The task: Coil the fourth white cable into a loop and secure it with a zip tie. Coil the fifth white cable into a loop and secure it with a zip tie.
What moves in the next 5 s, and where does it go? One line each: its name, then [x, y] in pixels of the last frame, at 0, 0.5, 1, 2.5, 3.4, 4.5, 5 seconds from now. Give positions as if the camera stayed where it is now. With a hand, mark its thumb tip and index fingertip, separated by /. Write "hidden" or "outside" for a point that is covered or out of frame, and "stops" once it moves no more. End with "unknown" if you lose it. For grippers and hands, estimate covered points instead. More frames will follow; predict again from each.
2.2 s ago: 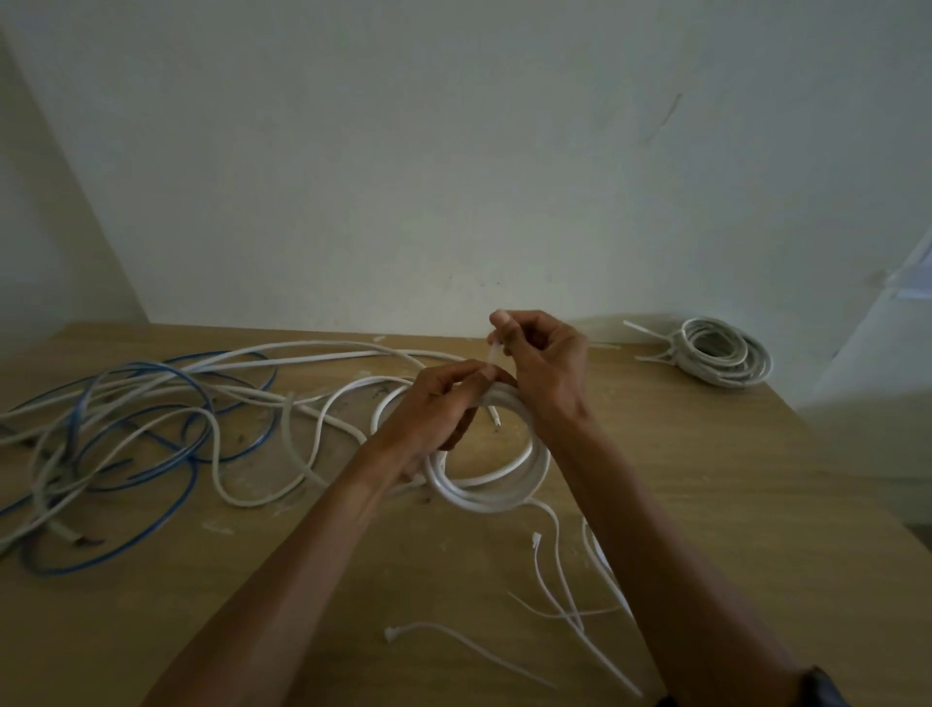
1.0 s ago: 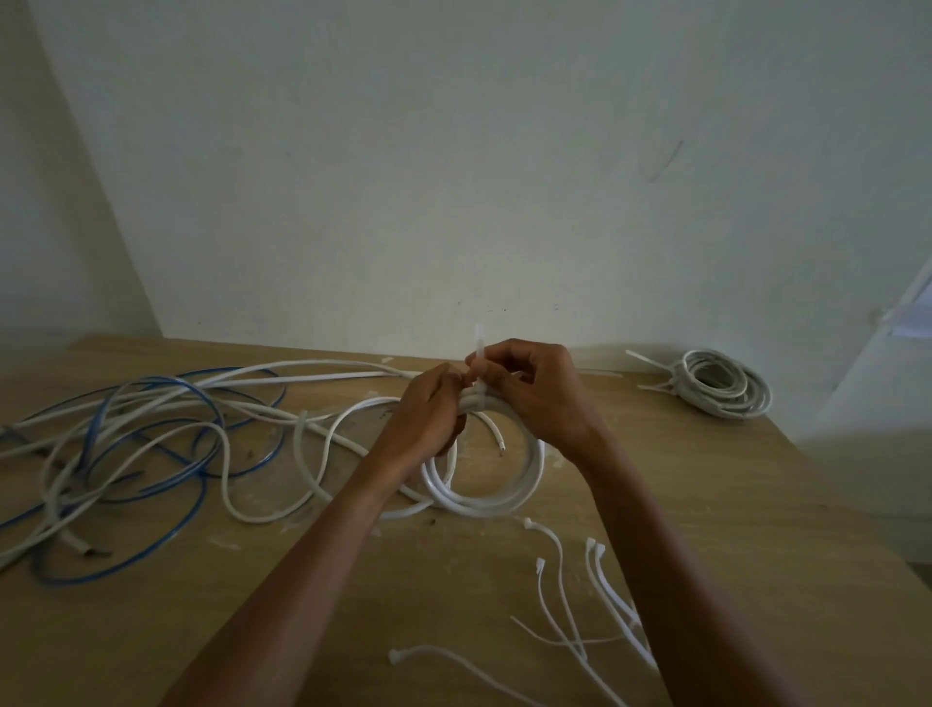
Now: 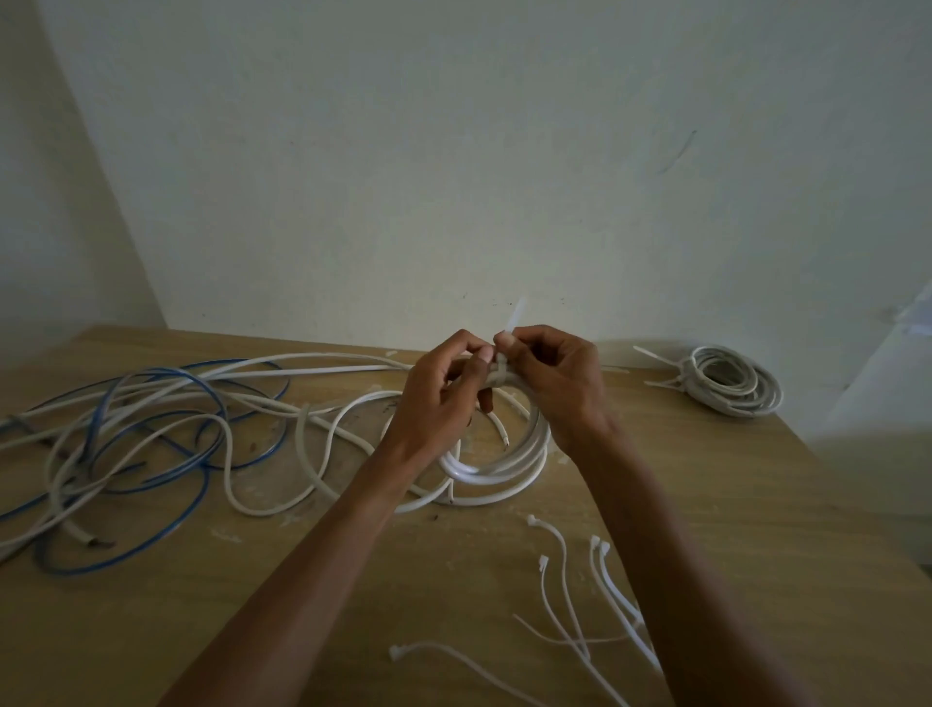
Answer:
white cable coil: [492, 430] [478, 420] [495, 398] [657, 367] [638, 379] stops
white zip tie: [505, 343] [477, 349] [462, 349] [594, 372] [581, 373] stops
left hand: [489, 351]/[497, 364] [465, 345]/[475, 359] [439, 335]/[461, 364] [599, 377]/[581, 383] [513, 408]/[502, 411] [444, 460]/[441, 462] [425, 438]/[424, 436]
right hand: [504, 342]/[498, 347] [503, 357]/[485, 362] [509, 405]/[507, 398] [646, 406]/[667, 392] [550, 431]/[563, 448] [463, 448]/[481, 469] [488, 436]/[500, 420]

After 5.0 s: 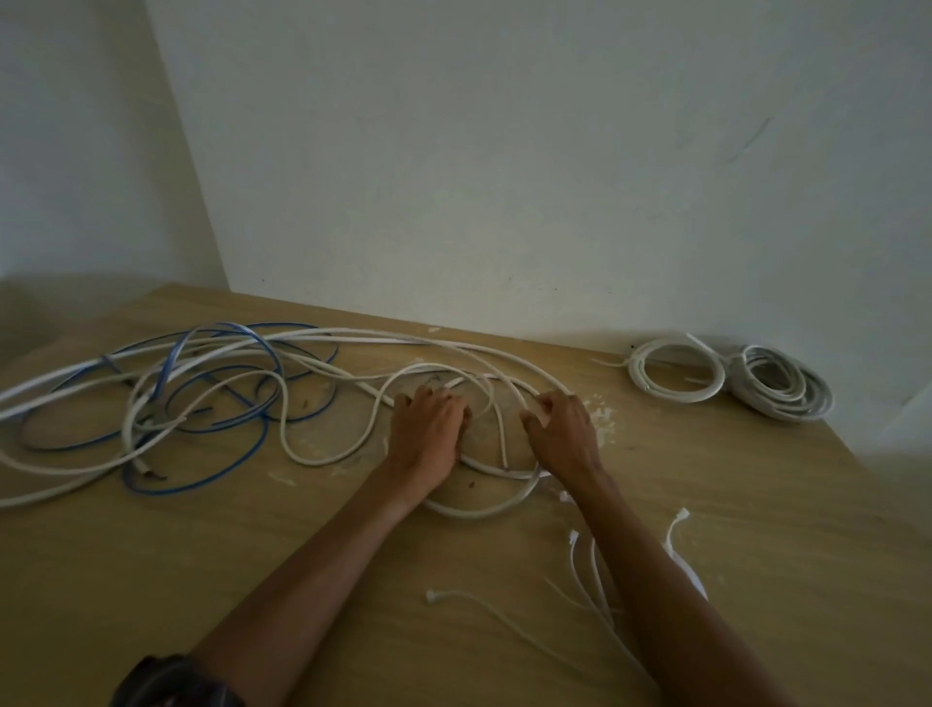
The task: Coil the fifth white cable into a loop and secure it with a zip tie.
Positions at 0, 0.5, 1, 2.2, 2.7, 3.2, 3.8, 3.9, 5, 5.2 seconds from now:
thin off-white cable: hidden [506, 334] [528, 358] [551, 419] [610, 394] [532, 295] [502, 323] [534, 358] [534, 366] [540, 368]
left hand: [466, 410]/[464, 409] [442, 300]/[459, 317] [462, 284]/[475, 312] [579, 339]/[573, 387] [528, 327]/[524, 292] [466, 290]/[461, 303] [513, 330]/[512, 361] [535, 351]/[529, 392] [522, 317]/[499, 353] [527, 317]/[506, 348]
right hand: [526, 414]/[538, 401] [542, 345]/[552, 358] [532, 351]/[499, 372] unknown

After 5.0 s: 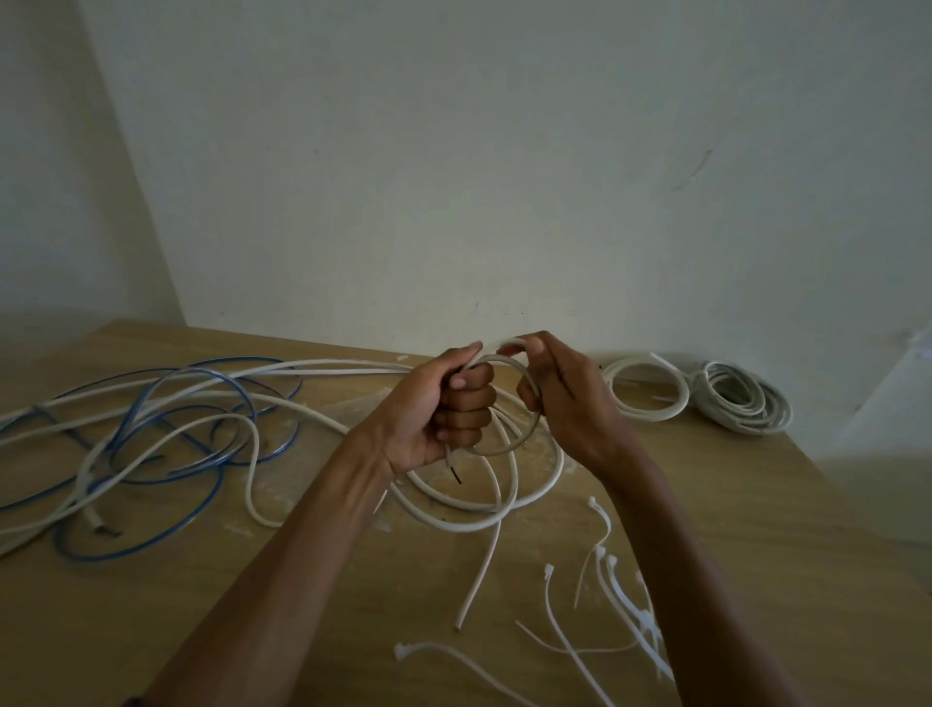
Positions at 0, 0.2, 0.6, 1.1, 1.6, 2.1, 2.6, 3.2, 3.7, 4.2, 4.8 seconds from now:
thin off-white cable: [498, 398] [504, 401] [429, 329] [416, 317] [498, 369] [490, 392] [495, 376] [452, 344] [464, 359] [469, 367] [477, 420]
left hand: [484, 349]/[461, 388] [488, 349]/[468, 382] [387, 292]/[372, 320] [383, 284]/[393, 322] [494, 350]/[483, 403] [465, 330]/[448, 377] [452, 327]/[439, 359] [406, 318]/[402, 337] [440, 318]/[449, 339] [444, 308]/[454, 347] [449, 338]/[486, 371]
right hand: [533, 341]/[503, 356] [524, 347]/[500, 360] [549, 380]/[551, 389] [541, 376]/[538, 397] [506, 374]/[514, 371] [518, 341]/[510, 347] [510, 362]/[517, 344] [530, 364]/[509, 338] [480, 409]/[476, 384] [492, 368]/[498, 340] [470, 378]/[457, 358]

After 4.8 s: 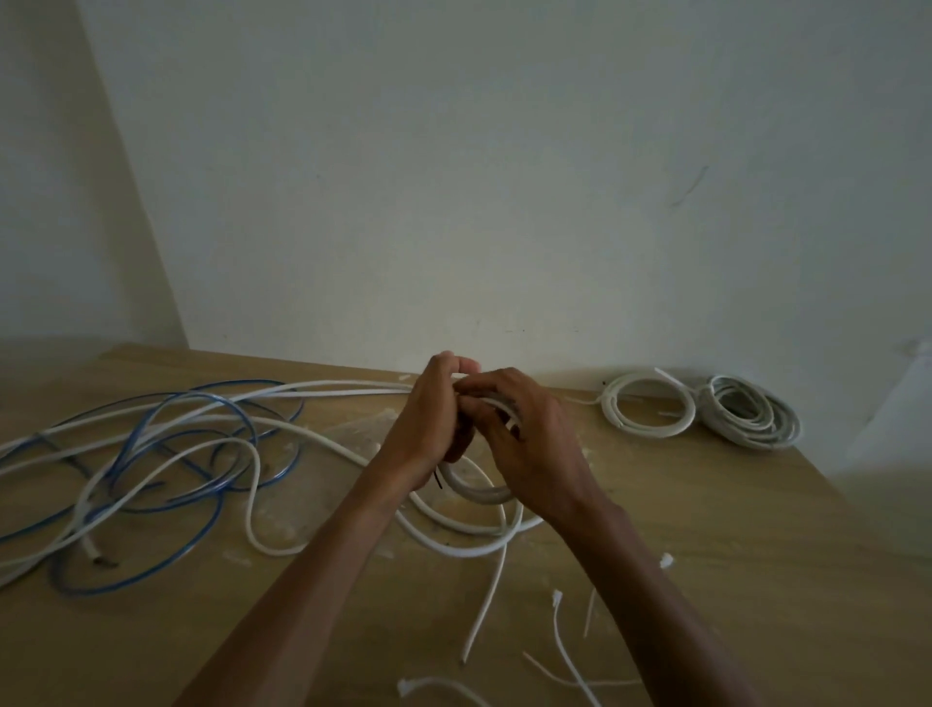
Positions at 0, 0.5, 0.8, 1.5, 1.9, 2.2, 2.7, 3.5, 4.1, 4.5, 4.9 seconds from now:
thin off-white cable: [481, 442] [506, 427] [526, 427] [485, 497] [473, 485] [473, 485] [480, 502] [487, 510] [481, 502] [496, 502] [498, 503]
white zip tie: [568, 659] [568, 659] [568, 659] [568, 659] [541, 584] [501, 510] [482, 520] [479, 497] [494, 503] stops
left hand: [450, 359]/[489, 392] [478, 373]/[488, 410] [504, 375]/[500, 408] [452, 445]/[444, 475] [433, 437]/[428, 466] [431, 436]/[433, 468] [455, 453]/[474, 477] [482, 449]/[497, 494] [475, 444]/[489, 467] [499, 463]/[516, 470] [496, 459]/[515, 457]
right hand: [472, 399]/[459, 379] [518, 370]/[512, 370] [542, 362]/[536, 363] [537, 478]/[547, 512] [527, 550]/[535, 554] [524, 494]/[521, 489] [492, 492]/[495, 482] [502, 494]/[506, 488] [506, 475]/[483, 500] [512, 466]/[505, 534] [516, 473]/[509, 532]

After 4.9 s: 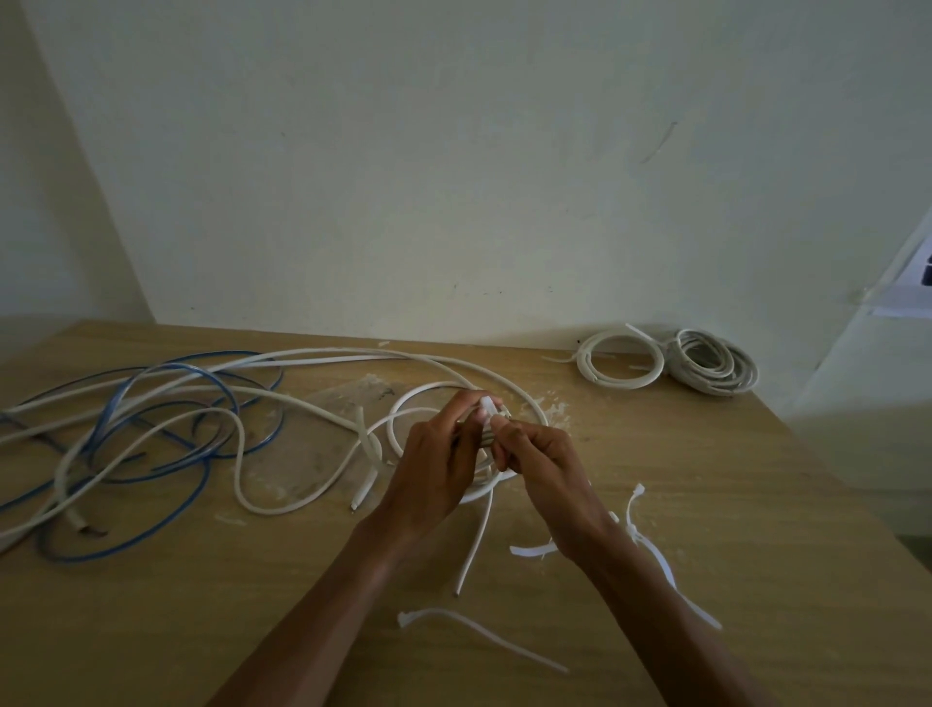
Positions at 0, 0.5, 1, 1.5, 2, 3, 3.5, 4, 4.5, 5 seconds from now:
thin off-white cable: [484, 449] [490, 446] [497, 446] [505, 444] [501, 443] [502, 460] [496, 456] [500, 457] [526, 465] [539, 481]
white zip tie: [489, 410] [493, 408] [503, 411] [503, 408] [506, 410] [514, 416] [505, 407] [506, 411] [529, 446] [548, 444]
left hand: [480, 408]/[498, 405] [482, 410]/[500, 407] [493, 415]/[514, 410] [498, 415]/[513, 416] [498, 418]/[512, 426] [504, 426]/[515, 432] [505, 416]/[512, 418] [502, 422]/[518, 420] [524, 445]/[544, 431] [537, 438]/[563, 449]
right hand: [500, 417]/[495, 472] [504, 415]/[505, 471] [517, 420]/[520, 472] [526, 416]/[529, 468] [523, 411]/[529, 475] [513, 419]/[495, 460] [508, 437]/[498, 438] [514, 432]/[506, 424] [527, 421]/[517, 435] [546, 406]/[546, 405]

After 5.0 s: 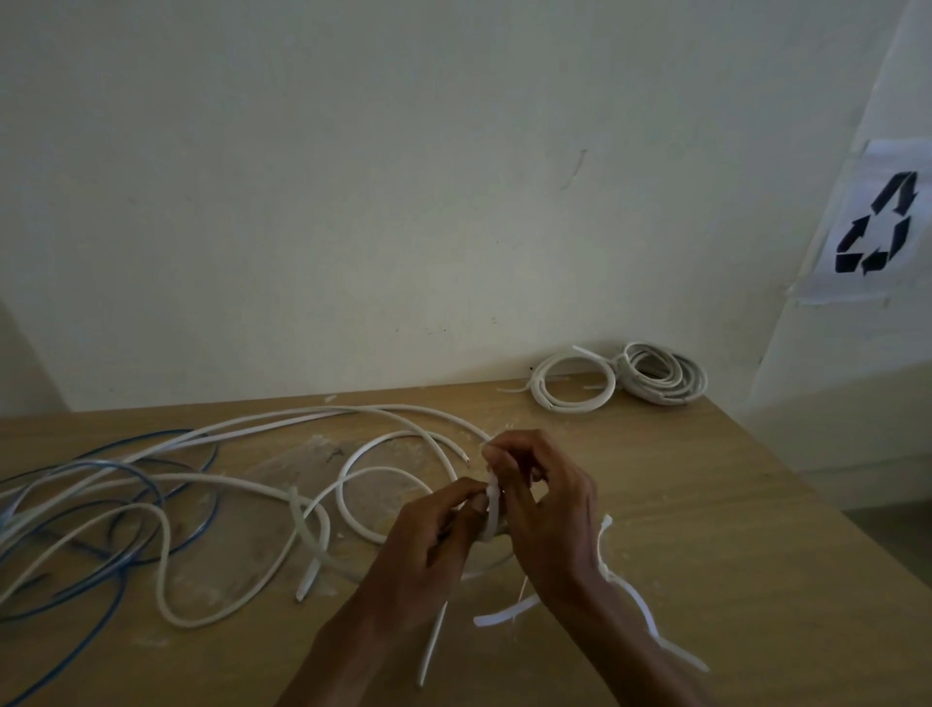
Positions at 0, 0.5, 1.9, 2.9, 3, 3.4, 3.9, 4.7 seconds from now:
thin off-white cable: [492, 539] [510, 569] [498, 563] [452, 520] [449, 514] [442, 489] [496, 464] [567, 380]
white zip tie: [492, 500] [510, 482] [500, 455] [431, 450] [422, 445] [394, 439] [438, 434] [522, 389]
left hand: [483, 491]/[514, 497] [505, 507]/[521, 538] [493, 485]/[503, 512] [413, 468]/[438, 497] [404, 468]/[431, 495] [390, 465]/[419, 480] [453, 455]/[478, 457] [549, 456]/[529, 421]
right hand: [489, 454]/[489, 454] [521, 429]/[518, 435] [499, 464]/[490, 465] [461, 488]/[455, 468] [462, 492]/[459, 477] [482, 492]/[473, 484] [519, 470]/[525, 453] [598, 369]/[589, 364]

